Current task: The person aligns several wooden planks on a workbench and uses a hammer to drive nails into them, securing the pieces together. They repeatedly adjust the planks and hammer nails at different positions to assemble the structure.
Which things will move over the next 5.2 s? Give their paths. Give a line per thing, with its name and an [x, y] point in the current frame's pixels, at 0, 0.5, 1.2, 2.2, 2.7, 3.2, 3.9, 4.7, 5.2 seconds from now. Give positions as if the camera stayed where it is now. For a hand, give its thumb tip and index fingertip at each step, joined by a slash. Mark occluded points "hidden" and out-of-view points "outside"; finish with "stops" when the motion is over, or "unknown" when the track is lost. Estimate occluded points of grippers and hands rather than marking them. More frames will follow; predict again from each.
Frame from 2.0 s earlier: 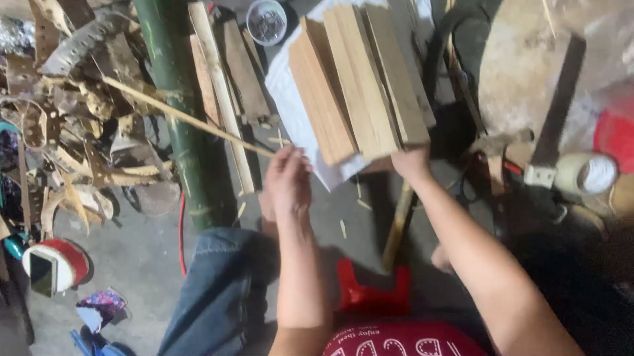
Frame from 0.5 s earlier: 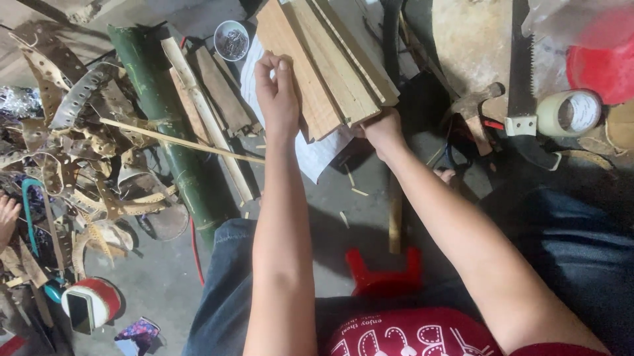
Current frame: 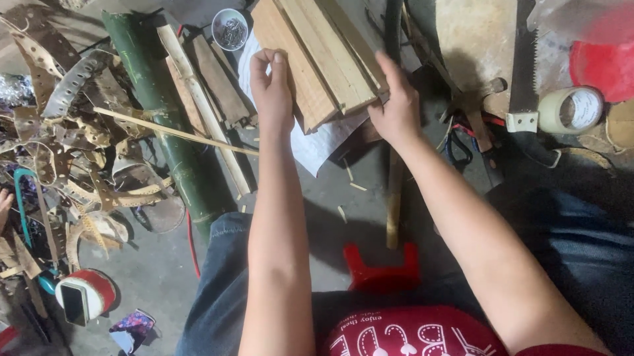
left hand: [277, 55]/[280, 62] [285, 54]/[287, 60] [282, 61]/[283, 66] [298, 127]/[297, 128] [295, 141]/[293, 138] [348, 132]/[349, 130] [350, 134]/[350, 129] [351, 137]/[352, 133] [355, 133]/[355, 136]
right hand: [375, 99]/[383, 55] [369, 104]/[376, 72] [378, 107]/[384, 78] stops

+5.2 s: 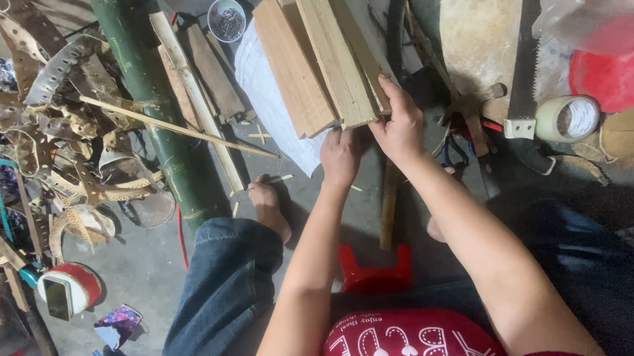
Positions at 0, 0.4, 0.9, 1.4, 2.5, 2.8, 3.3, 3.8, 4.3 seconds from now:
left hand: [351, 134]/[351, 136] [357, 131]/[355, 135] [352, 137]/[353, 136] [355, 137]/[353, 133] [358, 139]/[358, 129] [353, 134]/[353, 131] [351, 125]/[350, 132] [354, 121]/[348, 134] [342, 120]/[347, 130]

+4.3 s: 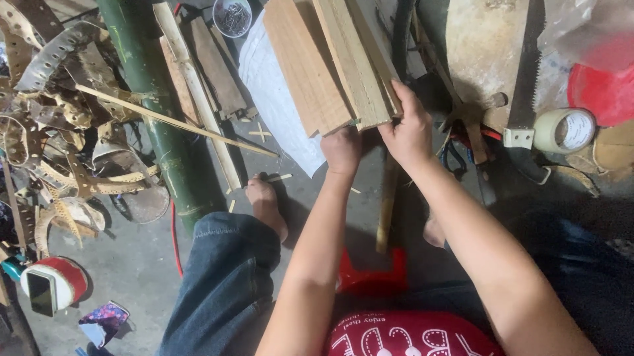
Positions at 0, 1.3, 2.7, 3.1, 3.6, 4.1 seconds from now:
claw hammer: [474, 133] [483, 120] [406, 151] [406, 140] [401, 142] [401, 143]
left hand: [345, 122]/[349, 132] [344, 125]/[347, 133] [356, 117]/[354, 123] stops
right hand: [378, 109]/[394, 81] [476, 126]/[484, 128] [402, 176]/[412, 174] [394, 157]/[404, 159] [389, 154]/[399, 161] [387, 156]/[398, 168]

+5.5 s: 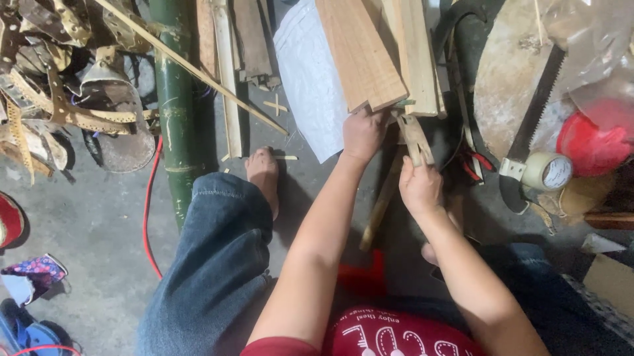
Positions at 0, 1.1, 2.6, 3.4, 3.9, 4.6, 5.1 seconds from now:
claw hammer: [416, 144] [453, 165] hidden hidden hidden [501, 148] [501, 148]
left hand: [384, 115]/[383, 112] [380, 117]/[376, 123] [372, 117]/[372, 125] [370, 116]/[370, 124] [365, 121]/[366, 126] [363, 124]/[364, 124] [370, 124]/[367, 125]
right hand: [407, 156]/[413, 169] [433, 177]/[439, 178] [424, 109]/[433, 74] [421, 108]/[439, 74] [422, 109]/[439, 74] [421, 103]/[445, 71] [418, 106]/[442, 74]

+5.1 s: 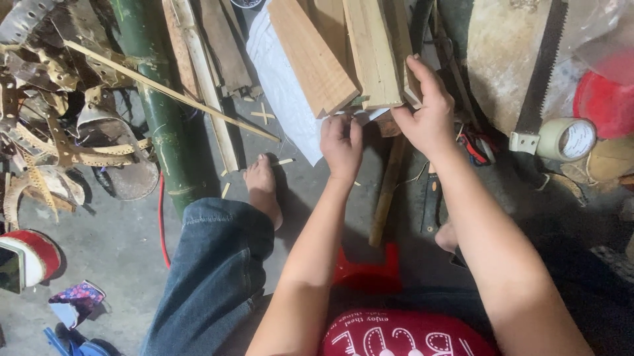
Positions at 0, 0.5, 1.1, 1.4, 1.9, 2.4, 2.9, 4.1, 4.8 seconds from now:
claw hammer: [434, 168] [434, 168] [434, 168] [434, 168] [434, 168] [447, 142] [457, 143] [322, 155] [344, 143]
left hand: [352, 121]/[351, 123] [351, 120]/[351, 120] [357, 115]/[357, 120] [353, 111]/[355, 127] [353, 113]/[352, 129] [356, 112]/[353, 125] stops
right hand: [395, 97]/[412, 60] [391, 116]/[423, 71] [375, 127]/[374, 120] [378, 114]/[374, 114] [407, 127]/[405, 120] [427, 167]/[444, 155] [447, 164]/[452, 161] [389, 156]/[402, 159] [394, 156]/[405, 155]

